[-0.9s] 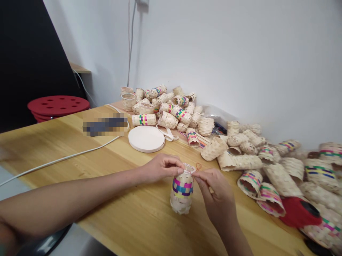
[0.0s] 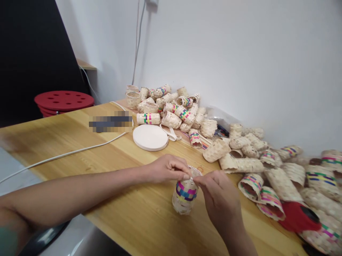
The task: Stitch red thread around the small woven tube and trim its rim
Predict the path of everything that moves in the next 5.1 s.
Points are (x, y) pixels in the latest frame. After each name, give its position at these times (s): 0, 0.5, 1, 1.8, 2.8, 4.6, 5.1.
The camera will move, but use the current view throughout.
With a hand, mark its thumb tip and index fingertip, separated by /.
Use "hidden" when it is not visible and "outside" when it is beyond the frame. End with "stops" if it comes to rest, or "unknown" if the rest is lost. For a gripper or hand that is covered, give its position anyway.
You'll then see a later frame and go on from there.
woven tube with pink and blue band: (185, 193) (188, 196) (193, 201) (201, 192) (203, 185) (223, 178) (223, 178)
red thread: (198, 171) (198, 173) (193, 174) (197, 172) (172, 148) (149, 142) (149, 142)
left hand: (193, 178)/(192, 182) (193, 179)/(188, 176) (193, 177)/(189, 177) (189, 171)/(182, 174) (145, 106)/(145, 107) unknown
right hand: (201, 181)/(194, 181) (202, 181)/(199, 186) (193, 186)/(193, 174) (208, 183)/(210, 168) (209, 180)/(214, 163) outside outside

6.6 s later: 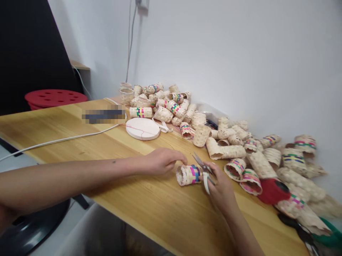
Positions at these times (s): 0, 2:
woven tube with pink and blue band: (189, 175) (180, 173)
white-handled scissors: (204, 172) (175, 196)
red thread: (142, 132) (161, 146)
left hand: (172, 162)/(187, 165) (165, 170)/(165, 172)
right hand: (203, 175)/(203, 164) (176, 205)/(169, 207)

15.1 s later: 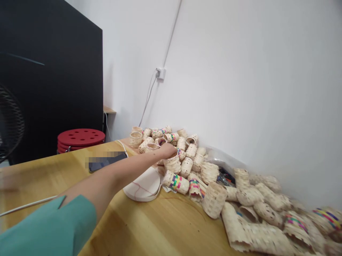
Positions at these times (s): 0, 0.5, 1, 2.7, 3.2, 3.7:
woven tube with green, yellow and pink band: (176, 183) (176, 183) (176, 181) (189, 145) (205, 143) (208, 148)
left hand: (174, 152)/(172, 155) (176, 151)/(177, 149) unknown

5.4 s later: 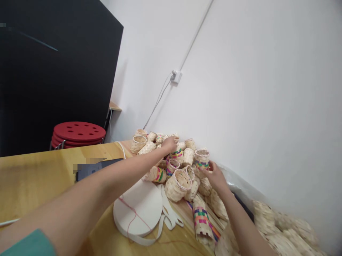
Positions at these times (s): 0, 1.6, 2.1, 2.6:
woven tube with green, yellow and pink band: (201, 161) (172, 153) stops
woven tube with orange and green band: (156, 174) (166, 170) (166, 172) (164, 174)
left hand: (182, 141)/(180, 138) (165, 170)/(162, 166) (162, 173)/(173, 160) (196, 230)/(208, 232)

